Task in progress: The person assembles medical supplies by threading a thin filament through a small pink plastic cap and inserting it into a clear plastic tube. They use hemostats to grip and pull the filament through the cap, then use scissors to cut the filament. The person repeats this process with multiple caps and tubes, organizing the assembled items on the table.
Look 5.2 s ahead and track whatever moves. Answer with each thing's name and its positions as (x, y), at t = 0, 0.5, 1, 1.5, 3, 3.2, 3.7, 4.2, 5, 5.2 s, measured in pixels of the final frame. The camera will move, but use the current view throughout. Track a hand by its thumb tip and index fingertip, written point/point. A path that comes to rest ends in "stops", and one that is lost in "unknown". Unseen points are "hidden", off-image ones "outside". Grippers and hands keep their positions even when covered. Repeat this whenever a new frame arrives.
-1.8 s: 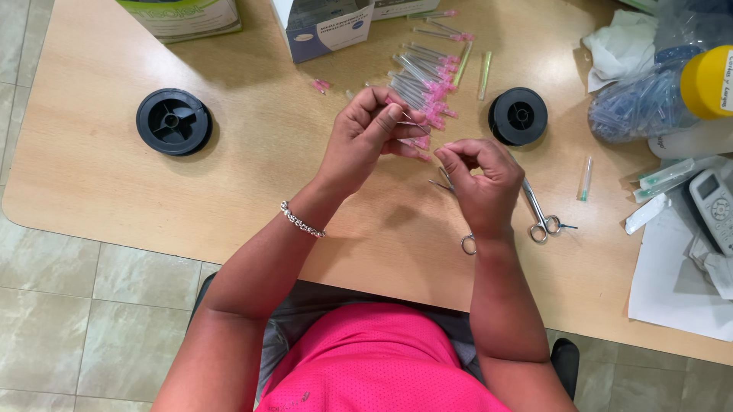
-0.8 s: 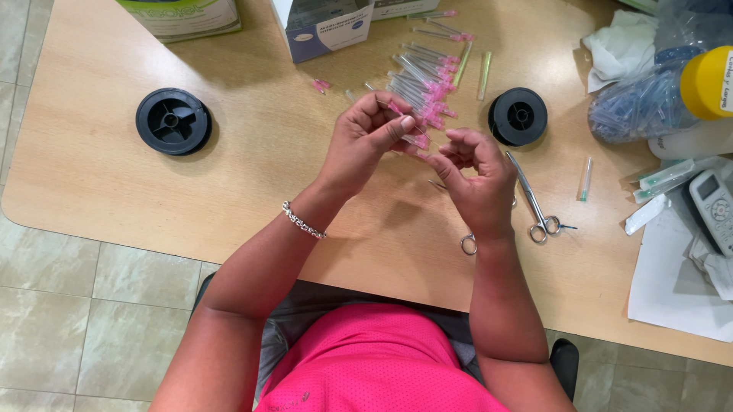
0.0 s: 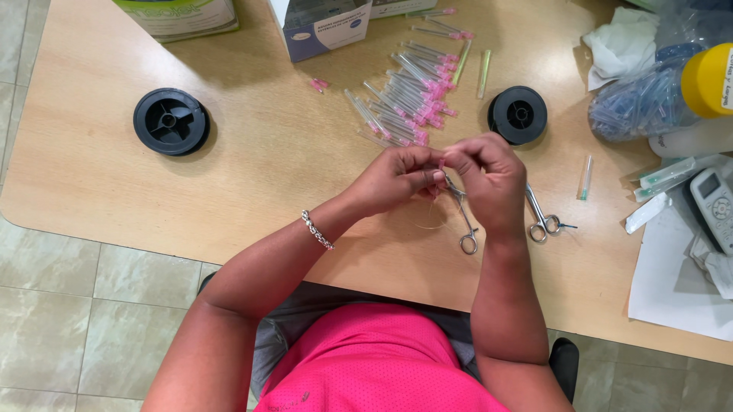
needle with pink plastic hub: (441, 166) (437, 157) (436, 162) (439, 163) (438, 163) (439, 164) (435, 160) (363, 81) (369, 79) (349, 65)
thin yellow-green filament: (432, 225) (487, 132) (410, 227) (475, 128) (463, 143) (465, 142) (446, 149) (338, 35) (370, 50) (311, 38)
left hand: (443, 174)/(451, 164) (440, 166)/(445, 151) (439, 167)/(444, 149) (438, 171)/(444, 152) (440, 168)/(445, 153) (441, 169)/(446, 155) (439, 163)/(445, 150) (362, 83)/(360, 70) (364, 87)/(362, 73) (340, 70)/(337, 59)
right hand: (444, 152)/(448, 148) (637, 136)/(623, 126) (433, 153)/(442, 134) (576, 117)/(575, 106) (446, 143)/(450, 141) (450, 142)/(452, 141) (460, 134)/(453, 136) (479, 148)/(473, 145) (477, 245)/(487, 203) (485, 247)/(494, 211)

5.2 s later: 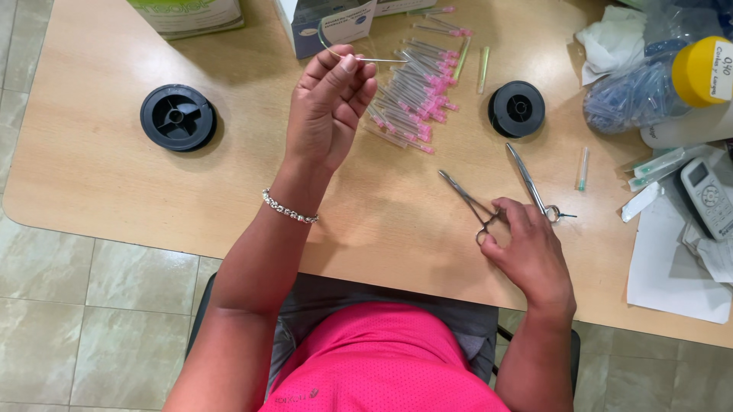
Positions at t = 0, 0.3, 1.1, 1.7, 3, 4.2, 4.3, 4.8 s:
steel hemostat: (471, 203) (471, 203) (411, 143) (422, 142) (421, 145) stops
needle with pink plastic hub: (360, 58) (381, 73) (398, 85) (410, 93) (407, 95) stops
thin yellow-green filament: (323, 32) (357, 32) (362, 49) (377, 62) (372, 56) (365, 60) stops
left hand: (351, 63)/(347, 53) (376, 78)/(372, 69) (392, 87)/(389, 78) (403, 94)/(400, 87) (403, 95)/(407, 93) (399, 94)/(401, 97) stops
right hand: (488, 238)/(496, 203) (494, 236)/(495, 212) (391, 182)/(398, 167) (404, 181)/(408, 178) (403, 183)/(413, 182) (397, 178)/(407, 182) stops

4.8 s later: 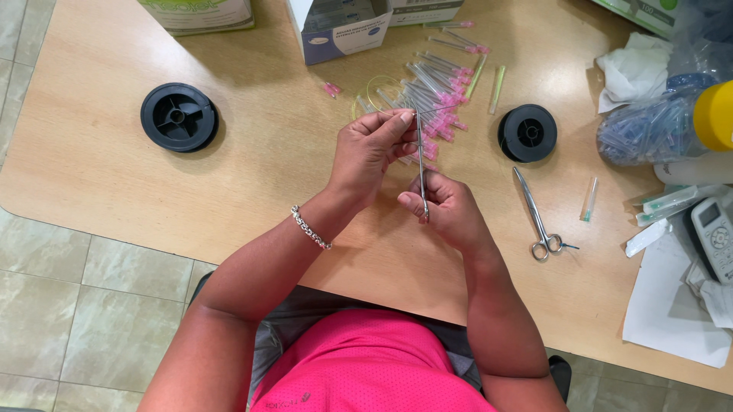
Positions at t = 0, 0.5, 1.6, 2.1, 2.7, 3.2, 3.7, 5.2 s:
steel hemostat: (421, 165) (422, 165) (416, 169) (415, 167) (416, 164) (419, 171) (398, 205) (419, 221)
needle with pink plastic hub: (412, 113) (415, 115) (418, 121) (417, 121) (418, 121) (417, 118) (396, 94) (434, 137)
thin yellow-green filament: (378, 77) (379, 77) (383, 71) (381, 81) (373, 74) (386, 71) (369, 48) (387, 65)
left hand: (409, 115)/(411, 118) (412, 115)/(414, 119) (415, 121)/(415, 122) (412, 120)/(410, 127) (414, 120)/(415, 123) (411, 119)/(415, 121) (390, 93)/(397, 94) (435, 139)/(435, 139)
right hand: (401, 197)/(410, 202) (401, 197)/(410, 206) (391, 208)/(400, 211) (393, 201)/(400, 214) (398, 185)/(417, 198) (393, 203)/(406, 212) (421, 233)/(424, 196) (556, 153)/(552, 160)

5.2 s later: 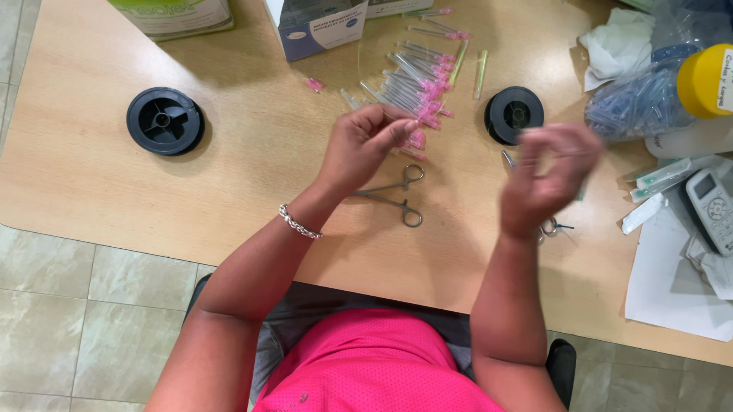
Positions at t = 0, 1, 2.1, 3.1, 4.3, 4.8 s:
needle with pink plastic hub: (415, 124) (303, 43) (263, 106) stops
thin yellow-green filament: (362, 55) (396, 67) (433, 138) (449, 141) (457, 128) (456, 127)
left hand: (415, 126)/(416, 126) (299, 49)/(302, 53) (429, 143)/(425, 143) (425, 156)/(428, 150) (436, 174)/(436, 171) (436, 177)/(437, 172)
right hand: (537, 130)/(533, 138) (585, 126)/(580, 131) (432, 145)/(438, 146) (460, 154)/(471, 146) (446, 150)/(444, 156) (449, 147)/(444, 152)

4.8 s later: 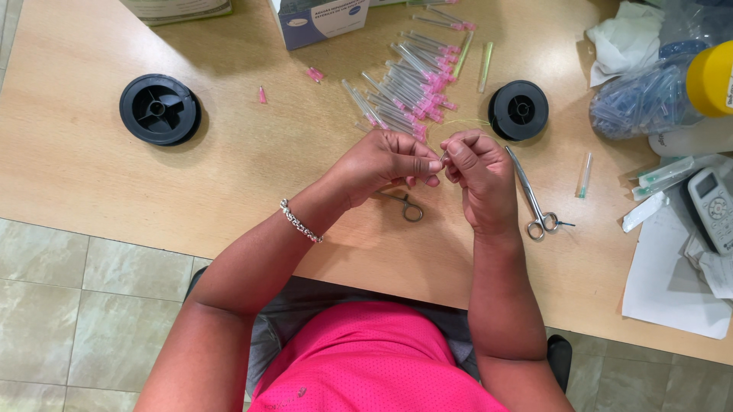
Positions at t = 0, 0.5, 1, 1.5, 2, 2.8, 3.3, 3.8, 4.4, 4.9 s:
steel hemostat: (395, 198) (395, 198) (395, 198) (395, 198) (395, 198) (376, 189) (374, 193) (378, 221) (388, 205) (387, 189)
thin yellow-green filament: (460, 120) (460, 119) (460, 120) (460, 119) (461, 121) (401, 67) (402, 55) (398, 50) (389, 47) (384, 43)
left hand: (440, 171)/(440, 166) (440, 175)/(439, 169) (441, 174)/(437, 169) (440, 173)/(437, 166) (439, 175)/(437, 168) (398, 104)/(397, 100) (394, 98)/(391, 94) (394, 98)/(389, 92) (387, 93)/(386, 90) (383, 86)/(383, 85)
right hand: (452, 140)/(448, 146) (462, 133)/(453, 145) (453, 138)/(447, 150) (451, 140)/(445, 154) (462, 131)/(453, 146) (411, 215)/(404, 183) (417, 213)/(414, 192) (413, 209)/(413, 206) (438, 219)/(426, 189) (429, 209)/(426, 185)

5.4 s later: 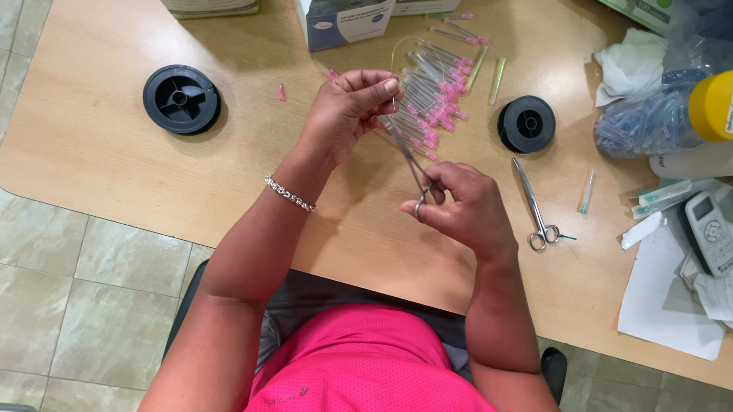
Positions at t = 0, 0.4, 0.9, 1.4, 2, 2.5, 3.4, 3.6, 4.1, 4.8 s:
steel hemostat: (411, 161) (448, 143) (439, 144) stops
thin yellow-green filament: (400, 42) (429, 78) hidden hidden hidden hidden hidden hidden (466, 82) (500, 86)
left hand: (396, 85)/(395, 83) (418, 106)/(413, 99) (434, 137)/(432, 127) (433, 136)/(433, 122) (431, 135)/(433, 120) (429, 138)/(430, 125) (427, 139)/(428, 126) (428, 139)/(429, 126) (430, 139)/(431, 127) (431, 136)/(434, 130)
right hand: (401, 208)/(433, 194) (482, 203)/(414, 186) (490, 183)/(415, 191) (495, 181)/(426, 196) (490, 179)/(432, 197) (490, 182)/(425, 200) (461, 174)/(447, 200) (454, 177)/(447, 203) (497, 177)/(423, 198) (497, 179)/(422, 203)

